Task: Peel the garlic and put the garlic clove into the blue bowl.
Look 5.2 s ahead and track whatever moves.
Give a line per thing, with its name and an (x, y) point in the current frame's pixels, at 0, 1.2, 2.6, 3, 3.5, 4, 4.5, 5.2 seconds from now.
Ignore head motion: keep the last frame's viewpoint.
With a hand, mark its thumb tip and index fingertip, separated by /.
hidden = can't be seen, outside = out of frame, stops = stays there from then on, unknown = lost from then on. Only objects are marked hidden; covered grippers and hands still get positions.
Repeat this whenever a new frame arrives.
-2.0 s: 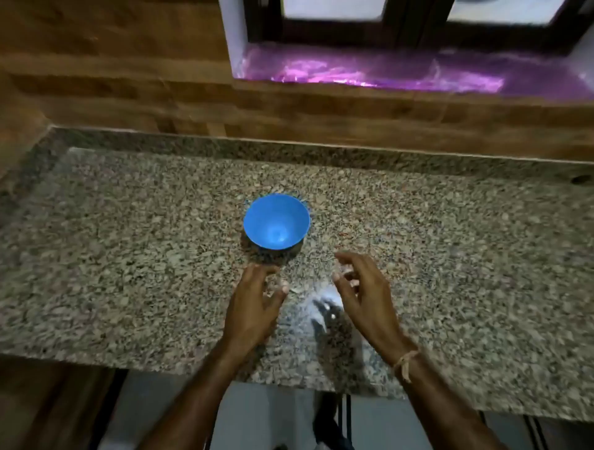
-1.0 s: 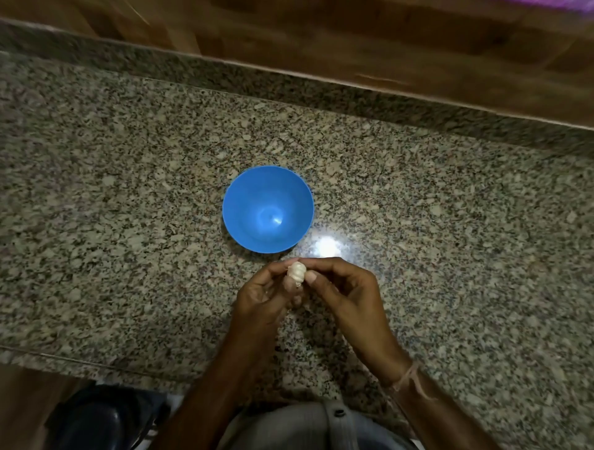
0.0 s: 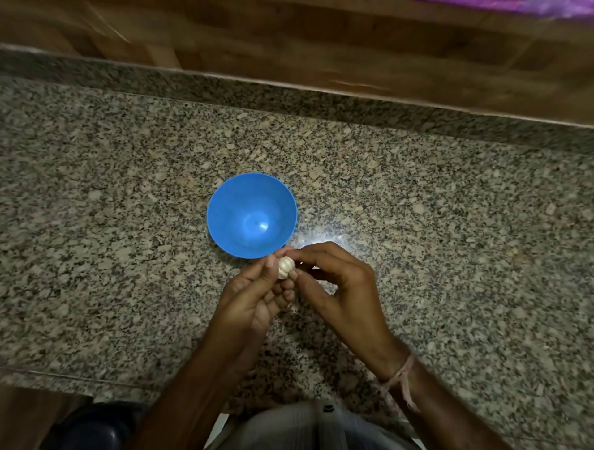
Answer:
small garlic bulb with stem: (285, 267) (288, 287) (277, 287) stops
garlic clove: hidden (324, 279) (314, 317) (305, 321) (293, 327) (293, 336) (296, 332) (299, 327)
left hand: (271, 259)/(293, 254) (302, 287)/(295, 278) (308, 316)/(306, 318) (305, 325)/(309, 339) (290, 322)/(299, 348) (282, 333)/(289, 348) (292, 327)/(289, 345) (290, 321)/(297, 319)
right hand: (297, 272)/(291, 249) (328, 286)/(325, 278) (317, 319)/(317, 321) (312, 325)/(313, 340) (303, 321)/(307, 341) (298, 333)/(296, 359) (298, 326)/(303, 350) (306, 321)/(301, 341)

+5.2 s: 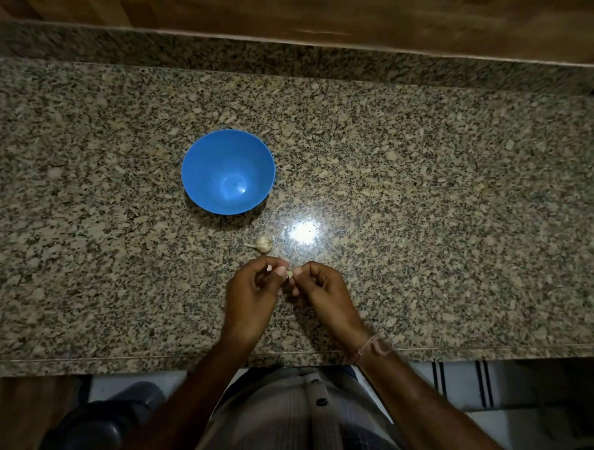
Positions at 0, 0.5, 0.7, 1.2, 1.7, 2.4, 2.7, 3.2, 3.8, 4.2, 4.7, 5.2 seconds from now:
right hand: (296, 268)/(294, 288) (295, 274)/(298, 290) (297, 270)/(302, 287) (287, 272)/(286, 287) (297, 268)/(295, 281) (297, 271)/(285, 263) (288, 272)/(283, 266) (291, 272)/(291, 270) (287, 275)/(290, 277) (298, 275)/(293, 274) (293, 277)/(287, 268) (294, 278)/(293, 275)

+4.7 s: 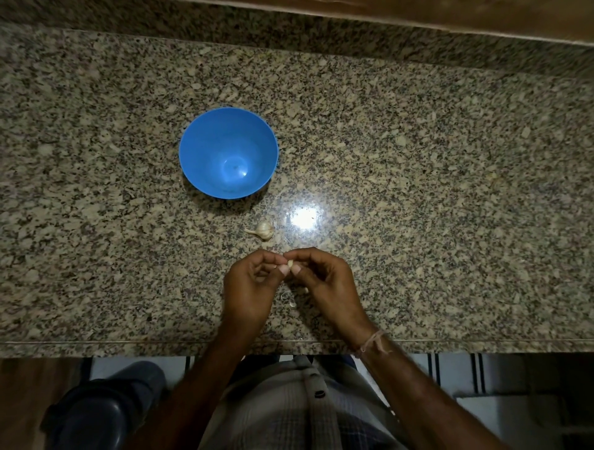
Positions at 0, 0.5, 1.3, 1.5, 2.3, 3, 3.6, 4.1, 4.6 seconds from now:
garlic clove: (290, 264) (292, 263) (278, 265) (247, 258) (237, 264) stops
bits of garlic skin: hidden hidden hidden hidden (291, 269) (330, 283) (331, 286) (329, 281) (306, 289)
left hand: (284, 267)/(285, 264) (283, 262)/(287, 258) (270, 263)/(275, 263) (239, 257)/(243, 255) (299, 301)/(284, 279) (266, 289)/(277, 288) (252, 291)/(259, 290) (276, 290)/(283, 280) (262, 295)/(269, 299)
right hand: (294, 266)/(289, 256) (295, 267)/(295, 263) (284, 262)/(279, 267) (287, 266)/(279, 254) (299, 267)/(295, 267) (329, 281)/(328, 285) (330, 285)/(329, 287) (329, 280)/(329, 283) (305, 288)/(304, 293)

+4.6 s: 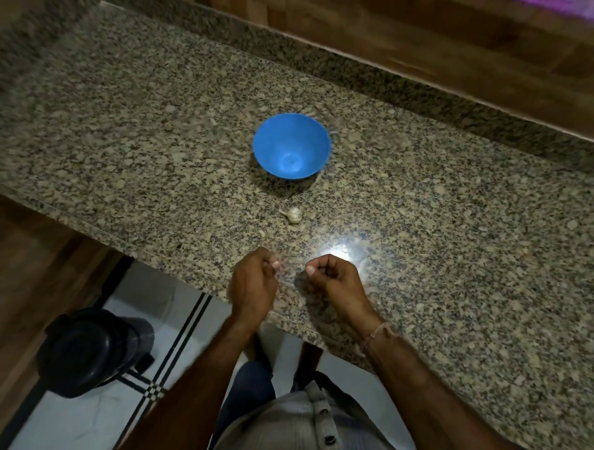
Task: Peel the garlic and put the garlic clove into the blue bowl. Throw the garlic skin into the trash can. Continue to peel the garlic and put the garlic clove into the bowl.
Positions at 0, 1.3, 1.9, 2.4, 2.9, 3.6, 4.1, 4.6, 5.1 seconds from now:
small garlic bulb with stem: (294, 215) (294, 215) (294, 215) (294, 215) (294, 215) (294, 215) (294, 215) (295, 217) (325, 216)
garlic clove: (262, 232) hidden hidden hidden hidden hidden (290, 164) (295, 170) (295, 170)
bits of garlic skin: (309, 270) (8, 390) hidden hidden hidden hidden hidden hidden hidden
left hand: (271, 262)/(275, 267) outside (65, 357)/(80, 359) outside (27, 330)/(25, 305) (252, 235)/(266, 230) (286, 156)/(287, 153) (295, 216)/(305, 208) (325, 206)/(331, 206)
right hand: (308, 269)/(307, 272) (14, 395)/(5, 395) (63, 356)/(71, 361) outside (55, 329)/(69, 305) (309, 236)/(313, 220) (309, 245)/(314, 217) (316, 232)/(321, 215) (331, 223)/(336, 208)

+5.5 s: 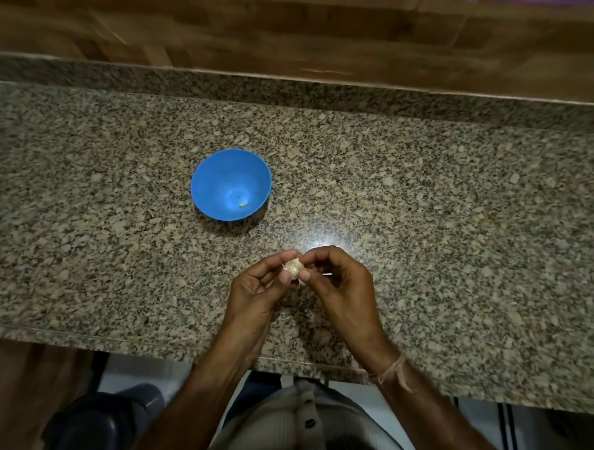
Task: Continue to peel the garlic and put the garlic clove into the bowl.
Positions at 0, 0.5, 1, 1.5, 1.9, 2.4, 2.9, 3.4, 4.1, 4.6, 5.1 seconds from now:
small garlic bulb with stem: (293, 268) (304, 275) (300, 273) (286, 271) (275, 269) stops
left hand: (292, 272)/(293, 253) (306, 279)/(306, 260) (301, 276)/(302, 261) (292, 284)/(280, 270) (292, 298)/(286, 293) (298, 291)/(300, 302) (295, 295)/(300, 311) (293, 300)/(292, 310) (283, 287)/(290, 305) (292, 290)/(297, 309) (291, 293)/(296, 299)
right hand: (302, 270)/(304, 262) (309, 281)/(312, 274) (311, 273)/(309, 269) (309, 286)/(316, 295) (320, 297)/(315, 298) (305, 296)/(306, 308) (303, 298)/(308, 312) (300, 291)/(305, 302) (308, 291)/(299, 293) (301, 292)/(299, 295) (305, 291)/(302, 292)

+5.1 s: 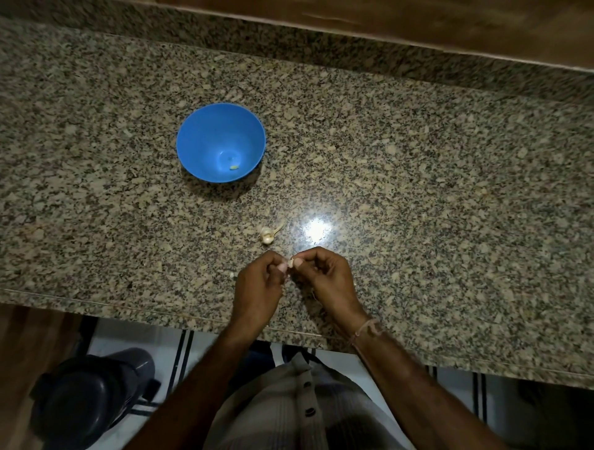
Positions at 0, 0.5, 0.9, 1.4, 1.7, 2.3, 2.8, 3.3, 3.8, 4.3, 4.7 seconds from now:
left hand: (283, 261)/(287, 268) (288, 264)/(288, 265) (286, 261)/(288, 266) (289, 259)/(293, 265) (283, 263)/(289, 256) (291, 266)/(293, 264) (297, 263)/(298, 264) (294, 266)/(296, 264) (289, 267)/(292, 268) (291, 265)/(293, 261) (283, 261)/(287, 269)
right hand: (297, 260)/(295, 262) (297, 264)/(295, 263) (291, 262)/(292, 264) (301, 261)/(299, 263) (301, 261)/(298, 262) (301, 265)/(299, 263) (301, 263)/(301, 262) (303, 265)/(300, 262) (299, 265)/(295, 261) (298, 264)/(294, 267) (293, 257)/(291, 274)

